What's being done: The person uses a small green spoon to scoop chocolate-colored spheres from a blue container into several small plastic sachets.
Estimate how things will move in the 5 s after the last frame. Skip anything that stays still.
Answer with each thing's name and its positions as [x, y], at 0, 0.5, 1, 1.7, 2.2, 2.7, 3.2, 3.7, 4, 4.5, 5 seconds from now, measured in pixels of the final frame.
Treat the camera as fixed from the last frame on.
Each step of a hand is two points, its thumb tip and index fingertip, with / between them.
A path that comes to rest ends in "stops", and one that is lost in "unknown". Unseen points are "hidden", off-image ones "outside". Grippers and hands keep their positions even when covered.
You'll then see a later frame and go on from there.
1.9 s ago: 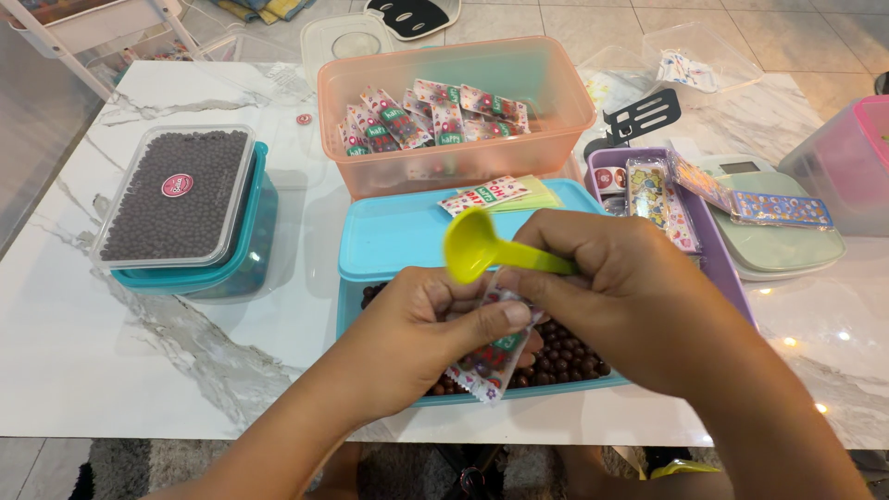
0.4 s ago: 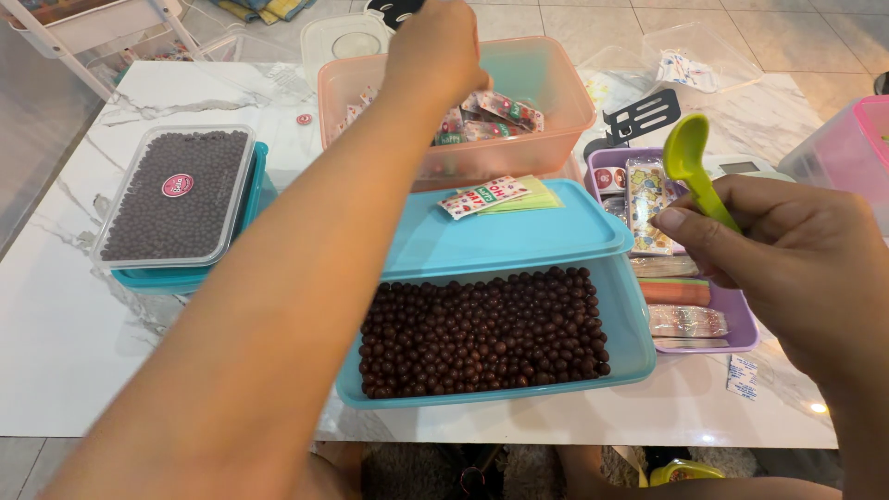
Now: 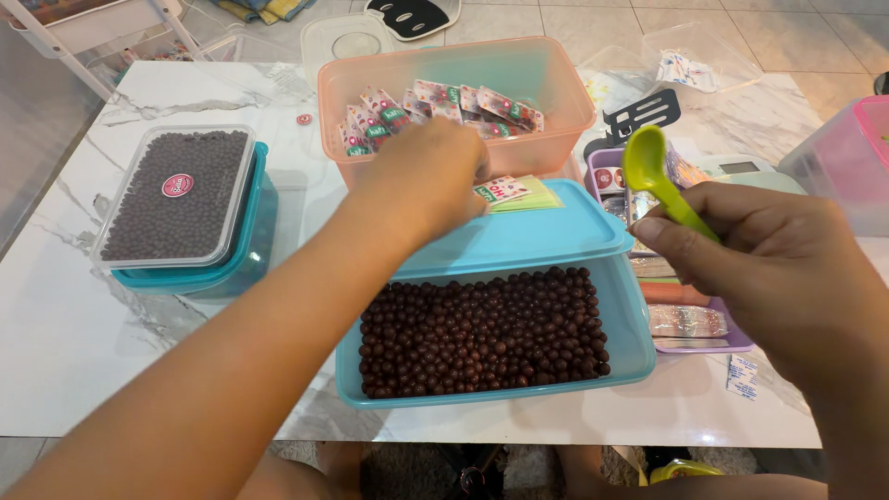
small green spoon: [664, 189] [554, 178] [505, 150] [514, 103] [479, 168] [546, 324] [474, 341] [561, 298] [562, 299] [518, 299] [531, 333]
printed plastic sachet: [497, 190] [479, 192] [472, 203] [470, 188] [456, 228] [419, 270] [438, 289] [443, 331] [456, 340] [463, 332] [444, 308]
left hand: [473, 202]/[477, 181] [451, 197]/[454, 182] [443, 205]/[445, 178] [451, 228]/[442, 205] [486, 247]/[469, 222] [427, 280]/[425, 294] [432, 296]/[437, 313] [435, 328]/[430, 341] [449, 335]/[450, 340] [495, 370]/[469, 331] [465, 333]/[448, 310]
right hand: [650, 231]/[641, 226] [559, 221]/[582, 257] [505, 194]/[517, 232] [510, 145]/[510, 175] [488, 215]/[491, 229] [595, 320]/[591, 321] [504, 339]/[506, 331] [603, 293]/[609, 298] [606, 292]/[610, 294] [540, 298]/[563, 301] [555, 317]/[568, 314]

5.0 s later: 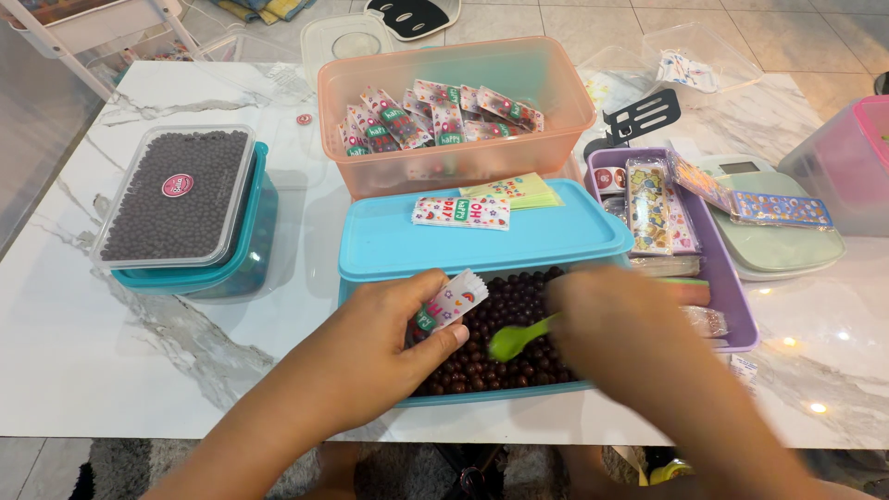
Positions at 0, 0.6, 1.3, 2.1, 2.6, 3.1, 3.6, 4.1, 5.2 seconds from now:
small green spoon: [531, 332] [504, 322] [564, 301] [576, 301] [519, 330] [482, 347] [478, 345] [508, 322] [564, 222]
printed plastic sachet: [443, 307] [419, 304] [466, 333] [467, 326] [425, 296] [435, 297] [435, 298] [420, 299] [464, 300]
left hand: [465, 332]/[447, 309] [452, 331]/[438, 311] [477, 370]/[464, 342] [480, 366]/[466, 336] [455, 338]/[436, 330] [460, 337]/[434, 323] [457, 340]/[437, 326] [446, 342]/[427, 318] [506, 338]/[480, 330]
right hand: [555, 317]/[568, 313] [533, 323]/[539, 320] [602, 297]/[613, 301] [610, 300]/[619, 300] [551, 323]/[560, 319] [514, 337]/[512, 331] [510, 334]/[509, 330] [537, 316]/[547, 316] [616, 226]/[616, 211]

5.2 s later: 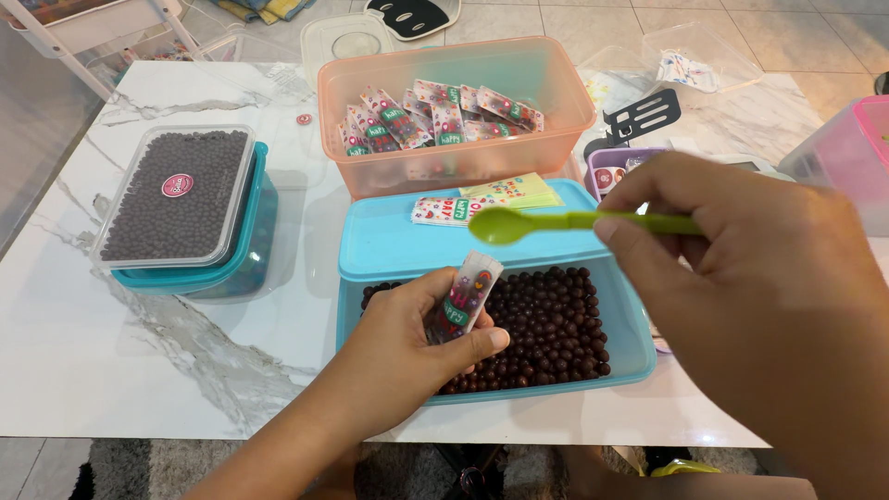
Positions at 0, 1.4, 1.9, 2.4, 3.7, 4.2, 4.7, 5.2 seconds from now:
small green spoon: [563, 222] [575, 152] [735, 112] [745, 115] [514, 156] [512, 153] [541, 180] [505, 169]
printed plastic sachet: [463, 300] [512, 271] [494, 82] hidden hidden hidden hidden hidden
printed plastic sachet: [453, 210] [453, 210] [453, 210] [453, 210] [454, 205] [440, 192] [489, 244] [475, 266]
left hand: [504, 339]/[479, 330] [533, 245]/[521, 230] [474, 49]/[451, 46] [448, 84]/[421, 45] [449, 203]/[434, 195] [445, 182]/[448, 160] [505, 226]/[500, 204] [506, 303]/[484, 262]
right hand: [615, 227]/[615, 212] [607, 212]/[591, 213] [773, 156]/[749, 175] [788, 157]/[760, 177] [513, 201]/[511, 198] [584, 186]/[558, 154] [551, 223]/[540, 223] [531, 239]/[514, 227]

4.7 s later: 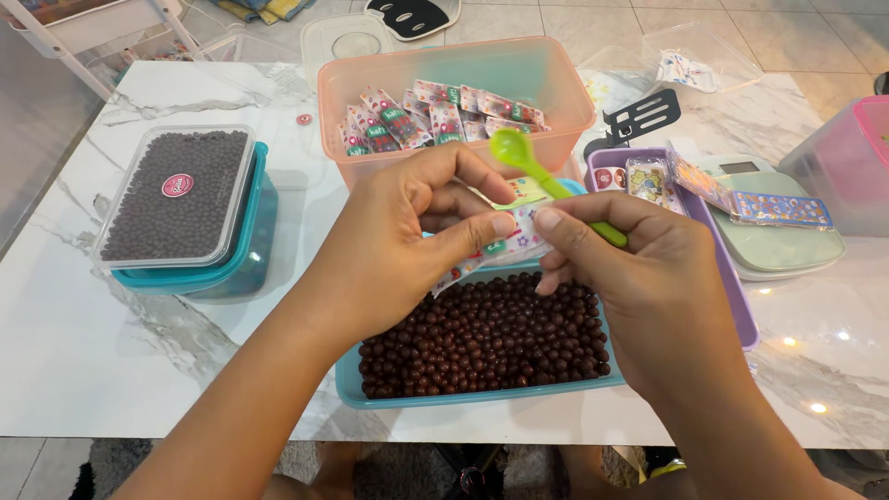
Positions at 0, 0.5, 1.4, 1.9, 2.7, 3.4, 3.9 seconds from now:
small green spoon: [545, 181] [509, 169] [489, 357] [553, 304] [547, 311] [546, 288] [484, 352]
printed plastic sachet: [493, 244] [479, 267] [433, 311] [434, 323] [459, 335] [459, 318] [449, 318]
left hand: [509, 226]/[504, 204] [510, 304]/[488, 262] [455, 344]/[432, 322] [452, 360]/[429, 325] [472, 375]/[453, 333] [479, 351]/[457, 325] [461, 353]/[448, 318]
right hand: [554, 224]/[544, 223] [534, 240]/[518, 228] [516, 344]/[519, 344] [610, 287]/[616, 301] [594, 301]/[598, 312] [604, 303]/[606, 277] [516, 344]/[514, 342]

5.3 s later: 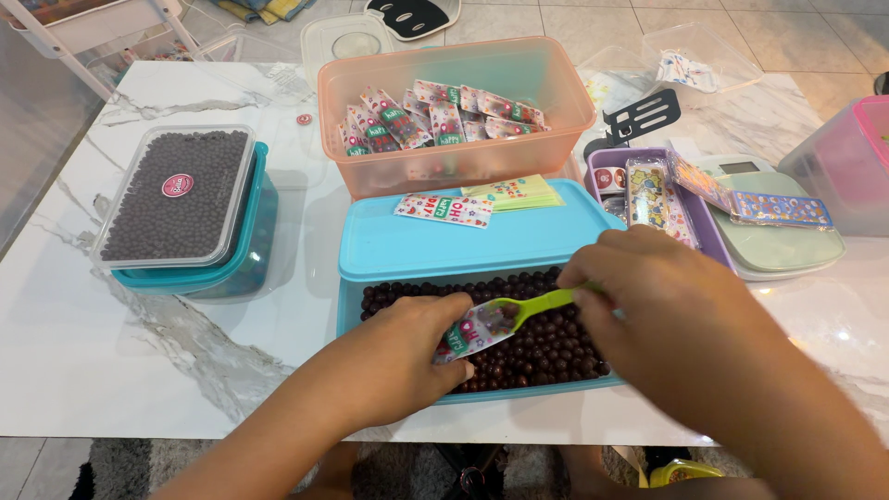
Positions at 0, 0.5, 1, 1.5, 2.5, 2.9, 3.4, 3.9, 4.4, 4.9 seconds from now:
small green spoon: [538, 303] [578, 291] [487, 345] [561, 302] [555, 244] [506, 203] [455, 215] [480, 206] [494, 202] [573, 144]
printed plastic sachet: [469, 332] [462, 318] [444, 309] [451, 320] [478, 308] [489, 291] [469, 324] [471, 313] [477, 313] [479, 249]
left hand: [470, 375]/[471, 314] [476, 364]/[462, 318] [457, 354]/[457, 300] [454, 368]/[451, 325] [510, 369]/[503, 314] [509, 314]/[513, 294] [477, 287]/[490, 296] [497, 285]/[508, 294] [491, 260]/[507, 282] [505, 228]/[499, 233]
right hand: [577, 299]/[575, 289] [620, 289]/[625, 284] [509, 340]/[509, 329] [606, 301]/[603, 295] [622, 244]/[619, 223] [507, 249]/[506, 254] [478, 263]/[476, 270] [498, 255]/[489, 266] [513, 259]/[519, 270] [606, 202]/[588, 203]

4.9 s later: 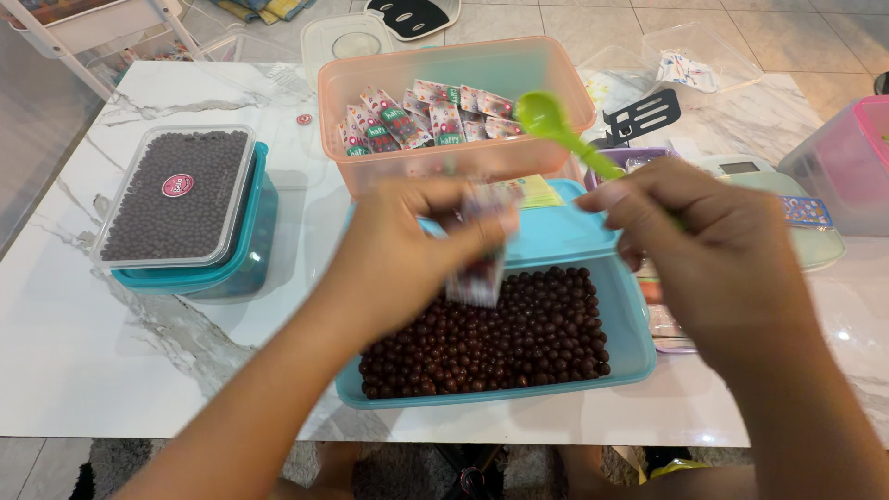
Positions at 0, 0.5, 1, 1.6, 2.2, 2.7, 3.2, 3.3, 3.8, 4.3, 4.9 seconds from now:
small green spoon: [575, 143] [616, 120] [566, 163] [557, 173] [516, 150] [567, 139] [547, 166] [560, 209] [487, 351] [498, 338] [557, 302]
printed plastic sachet: [481, 247] [495, 105] [506, 110] stops
printed plastic sachet: [444, 208] [444, 208] [444, 208] [452, 204] [469, 212] [456, 184] [454, 183] [442, 207] [447, 295] [409, 324] [446, 341]
left hand: [506, 227]/[501, 232] [494, 78]/[482, 79] [457, 95]/[442, 83] [450, 216]/[462, 178] [474, 203]/[474, 184] [455, 177]/[431, 176] [456, 200]/[442, 163] [445, 204]/[441, 194] [449, 269]/[442, 293] [407, 304]/[391, 323] [445, 319]/[432, 325]
right hand: [608, 201]/[590, 202] [631, 167]/[611, 168] [579, 201]/[576, 203] [577, 216]/[571, 215] [514, 199]/[516, 199] [557, 182]/[553, 172] [618, 215]/[579, 194] [663, 223]/[609, 207] [532, 352]/[523, 347] [540, 322]/[530, 328] [617, 276]/[601, 289]

